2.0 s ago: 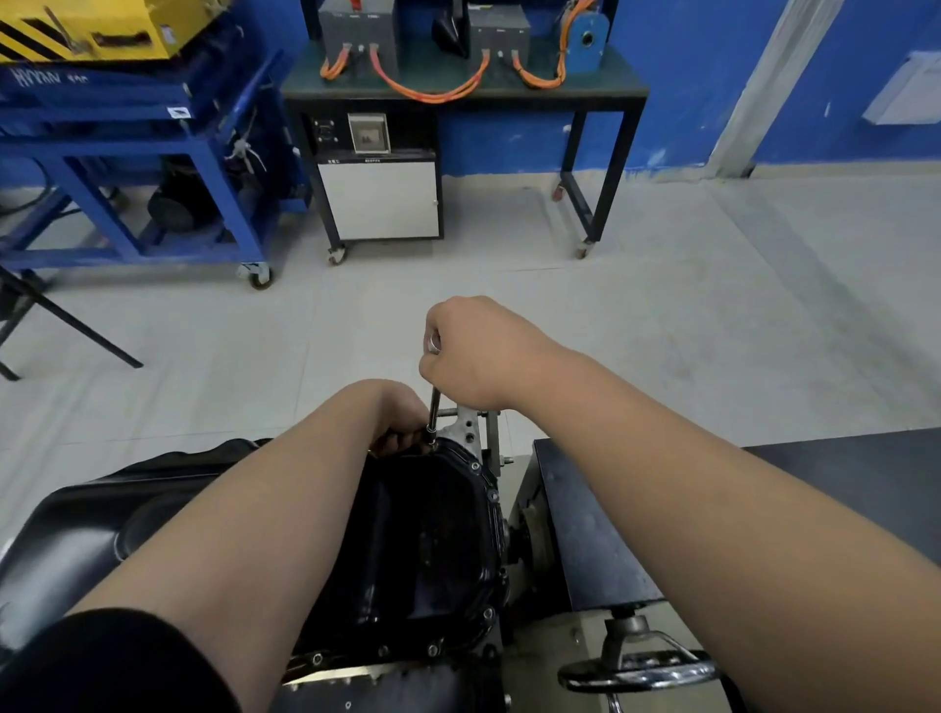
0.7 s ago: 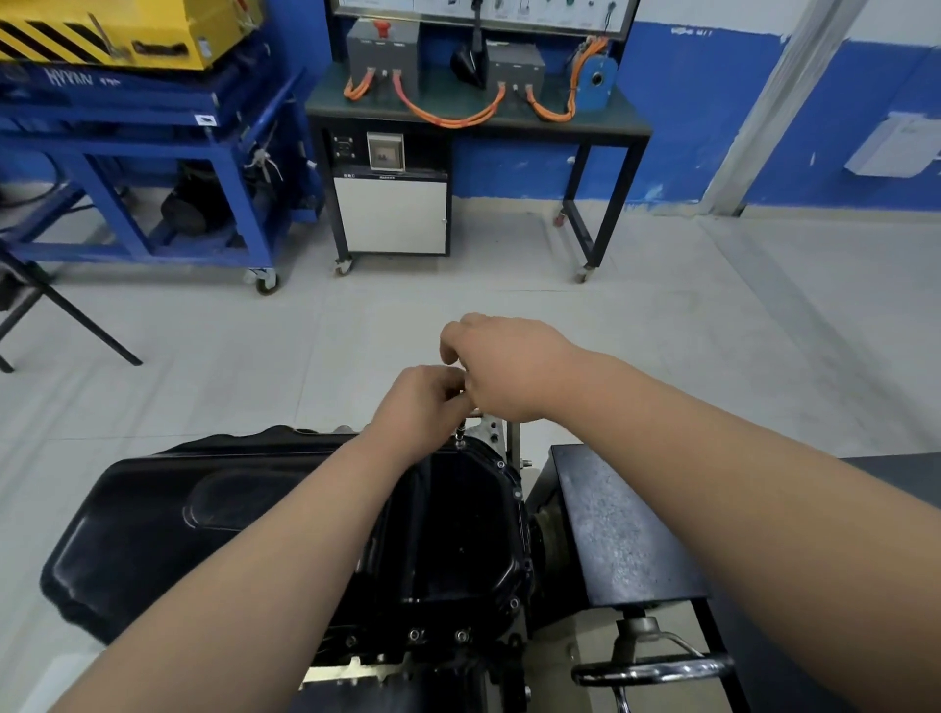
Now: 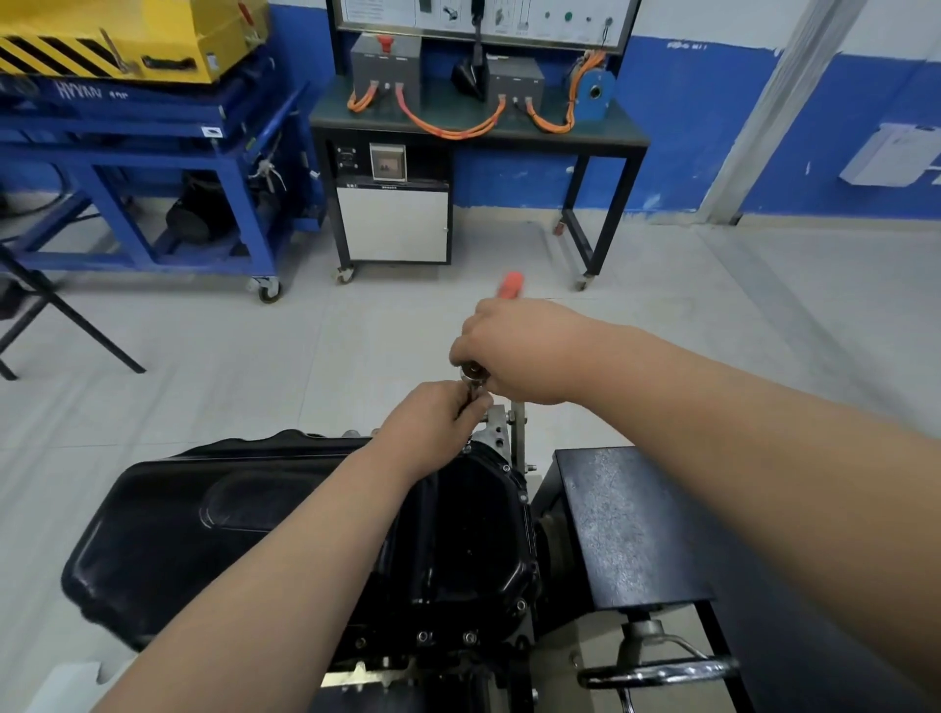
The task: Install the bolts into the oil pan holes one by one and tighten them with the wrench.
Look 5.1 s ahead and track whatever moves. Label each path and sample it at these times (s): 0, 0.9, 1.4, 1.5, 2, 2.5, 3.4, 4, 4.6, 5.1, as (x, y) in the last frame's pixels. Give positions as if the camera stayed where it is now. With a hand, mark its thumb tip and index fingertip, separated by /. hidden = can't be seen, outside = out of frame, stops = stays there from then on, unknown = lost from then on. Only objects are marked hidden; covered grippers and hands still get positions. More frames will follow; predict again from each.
ratchet wrench with red handle: (478, 363) (526, 396) (489, 419) (526, 392) (480, 370) (486, 361) (482, 361) (480, 382) (501, 415) (477, 367)
left hand: (485, 393)/(462, 422) (480, 382)/(462, 394) (475, 387)/(461, 391) (481, 387)/(467, 386) (477, 391)/(462, 402) (483, 391)/(458, 411) (482, 390)/(459, 408) (470, 393)/(450, 418) (459, 398)/(455, 407) (472, 395)/(453, 418)
right hand: (477, 361)/(475, 361) (474, 348)/(507, 358) (467, 361)/(515, 366) (473, 374)/(512, 373) (471, 370)/(497, 369) (484, 371)/(478, 361) (488, 365)/(478, 359) (461, 356)/(497, 363) (454, 370)/(500, 369) (473, 363)/(481, 361)

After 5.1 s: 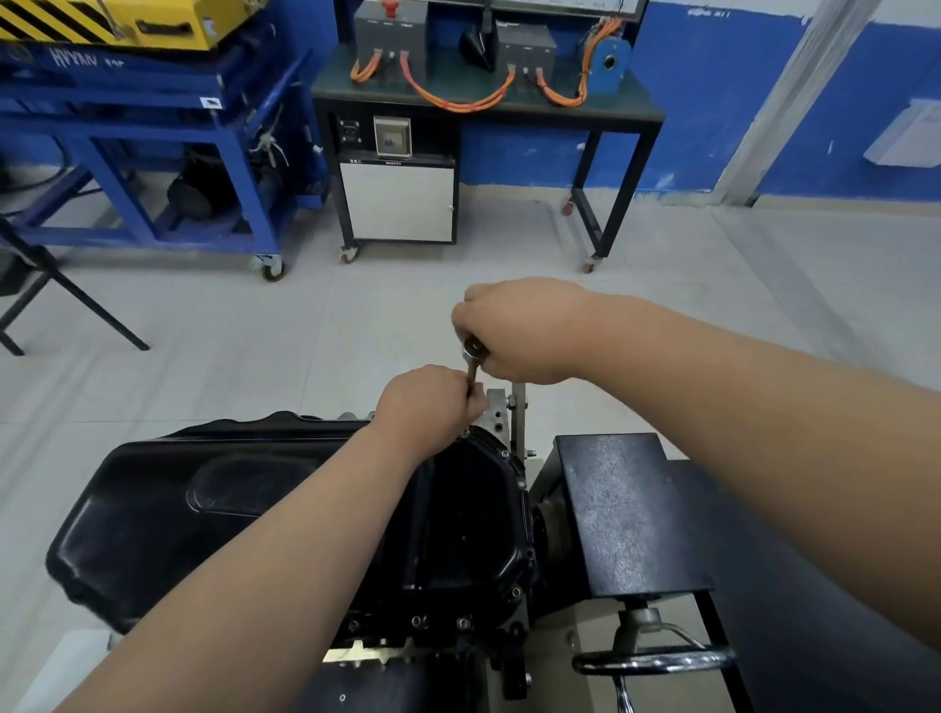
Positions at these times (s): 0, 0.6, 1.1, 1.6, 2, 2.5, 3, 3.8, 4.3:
ratchet wrench with red handle: (475, 350) (468, 350) (457, 405) (458, 347) (498, 398) (458, 345) (473, 347) stops
right hand: (470, 346)/(479, 344) (468, 339)/(496, 343) (457, 349)/(482, 342) (453, 350)/(450, 330) (454, 349)/(470, 328) (445, 338)/(444, 315) (474, 344)/(436, 321) (467, 339)/(496, 343) (472, 345)/(482, 339)

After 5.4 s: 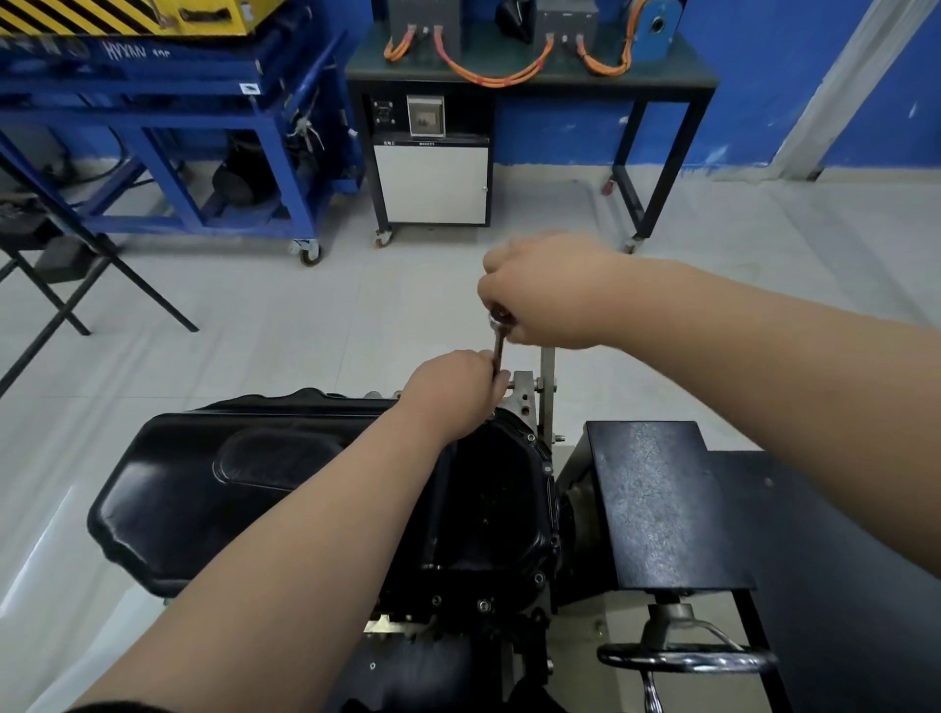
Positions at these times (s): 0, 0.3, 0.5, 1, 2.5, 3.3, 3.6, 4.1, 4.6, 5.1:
ratchet wrench with red handle: (501, 319) (545, 369) (509, 325) (491, 345) (483, 415) (510, 401) (500, 342) (520, 383) (517, 397) (491, 338)
left hand: (500, 364)/(479, 377) (501, 362)/(477, 382) (503, 367)/(482, 380) (486, 369)/(481, 381) (475, 385)/(482, 397) (494, 363)/(492, 382) (502, 359)/(479, 376) (492, 347)/(472, 358) (481, 357)/(464, 368) (493, 354)/(469, 374)
right hand: (491, 324)/(502, 307) (473, 332)/(526, 331) (498, 328)/(506, 314) (459, 332)/(485, 326) (479, 331)/(515, 349) (475, 322)/(524, 346) (488, 332)/(502, 326) (481, 320)/(527, 331) (470, 326)/(520, 339) (485, 324)/(506, 330)

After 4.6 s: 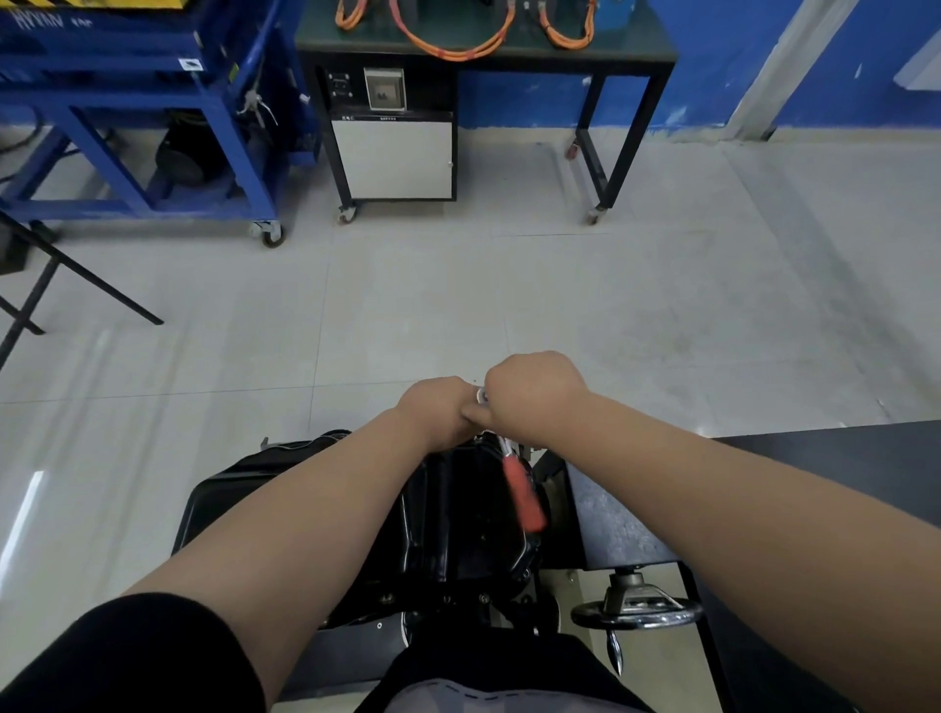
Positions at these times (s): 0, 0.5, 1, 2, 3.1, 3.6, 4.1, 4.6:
ratchet wrench with red handle: (507, 448) (482, 396) (518, 467) (491, 405) (489, 403) (494, 365) (496, 370) (458, 360)
small silver bolt: hidden hidden (426, 419) (420, 420) (426, 408) (410, 402) (408, 399) (432, 431)
left hand: (474, 407)/(461, 420) (484, 404)/(464, 420) (427, 409)/(440, 420) (417, 420)/(432, 411) (424, 407)/(428, 407) (412, 387)/(402, 405) (413, 390)/(404, 407) (429, 427)/(423, 433)
right hand: (467, 395)/(509, 406) (479, 393)/(496, 393) (475, 394)/(493, 413) (479, 411)/(473, 401) (475, 403)/(495, 392) (487, 370)/(489, 370) (490, 374)/(492, 372) (437, 360)/(449, 360)

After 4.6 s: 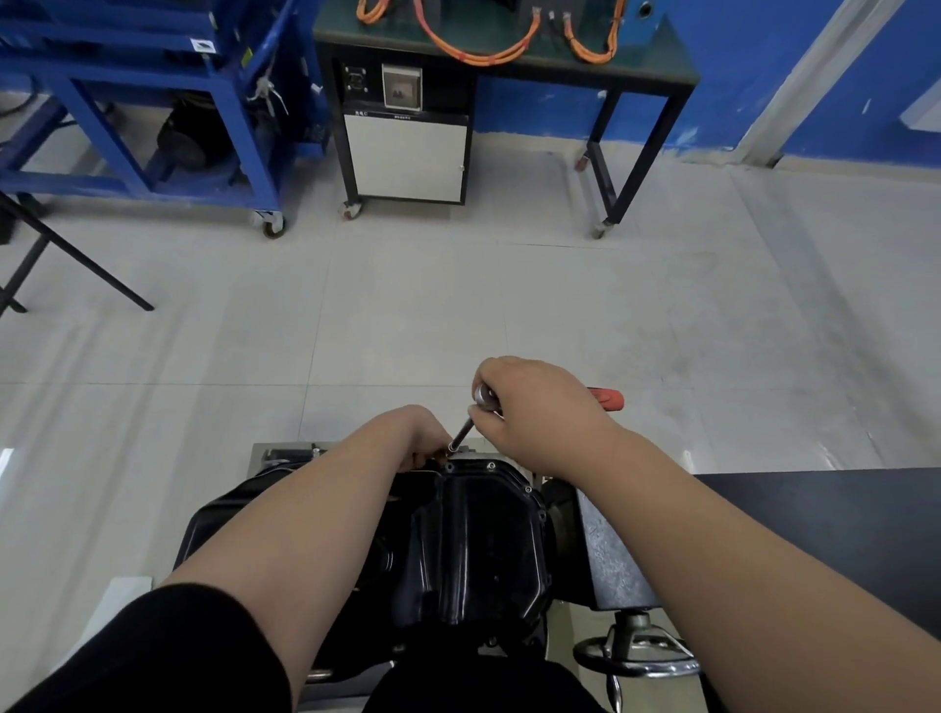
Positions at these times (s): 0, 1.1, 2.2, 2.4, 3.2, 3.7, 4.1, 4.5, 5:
ratchet wrench with red handle: (493, 400) (476, 412) (466, 416) (462, 416) (468, 420) (471, 422) (507, 460) (465, 415) (482, 475)
small silver bolt: (448, 462) (452, 465) (443, 481) stops
left hand: (445, 456)/(439, 464) (447, 443)/(433, 453) (457, 439)/(444, 459) (465, 437)/(451, 446) (464, 428)/(438, 447) (471, 430)/(437, 449) (463, 429)/(434, 442) (460, 431)/(437, 445) (452, 437)/(435, 452)
right hand: (470, 398)/(483, 400) (459, 412)/(472, 411) (458, 429)/(479, 421) (455, 419)/(475, 418) (458, 421)/(472, 399) (450, 433)/(477, 416) (441, 430)/(478, 421) (443, 432)/(480, 422) (450, 437)/(486, 441)

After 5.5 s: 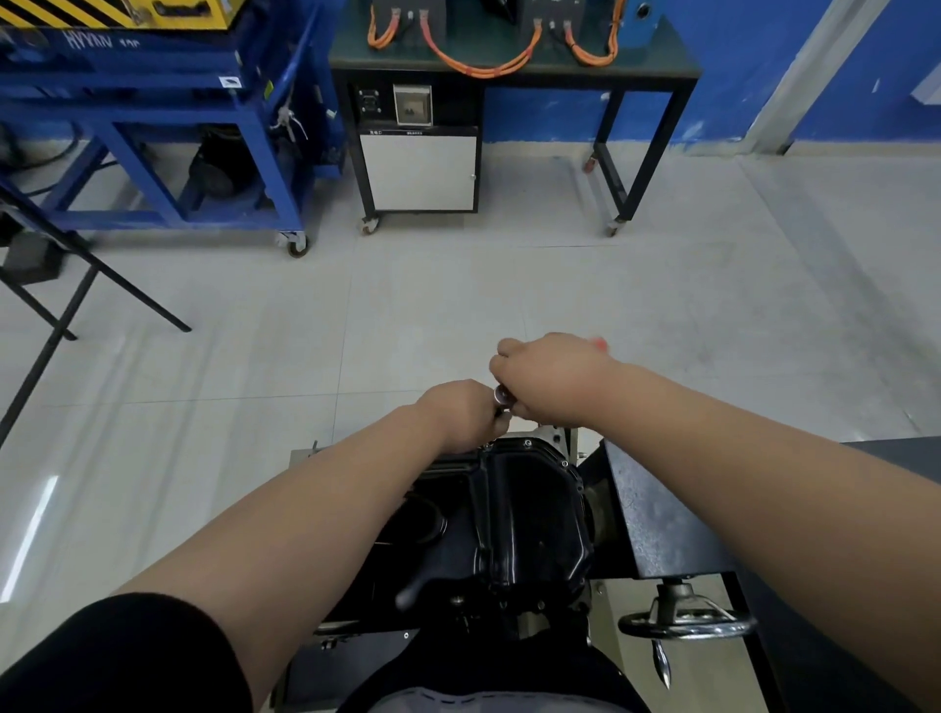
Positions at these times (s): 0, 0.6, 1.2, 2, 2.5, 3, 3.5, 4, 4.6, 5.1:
ratchet wrench with red handle: (506, 395) (531, 438) (533, 426) (528, 437) (498, 396) (499, 387) (502, 390) (495, 450) (502, 390) (499, 396)
left hand: (502, 405)/(478, 422) (494, 407)/(473, 426) (488, 407)/(471, 421) (490, 409)/(476, 424) (498, 404)/(475, 422) (499, 406)/(474, 421) (501, 403)/(475, 421) (484, 414)/(472, 420) (499, 408)/(476, 420) (499, 410)/(476, 423)
right hand: (497, 388)/(507, 378) (481, 403)/(514, 399) (485, 397)/(515, 401) (492, 401)/(519, 402) (495, 391)/(497, 381) (488, 390)/(493, 376) (488, 397)/(513, 384) (476, 413)/(527, 410) (502, 385)/(495, 378) (492, 394)/(504, 383)

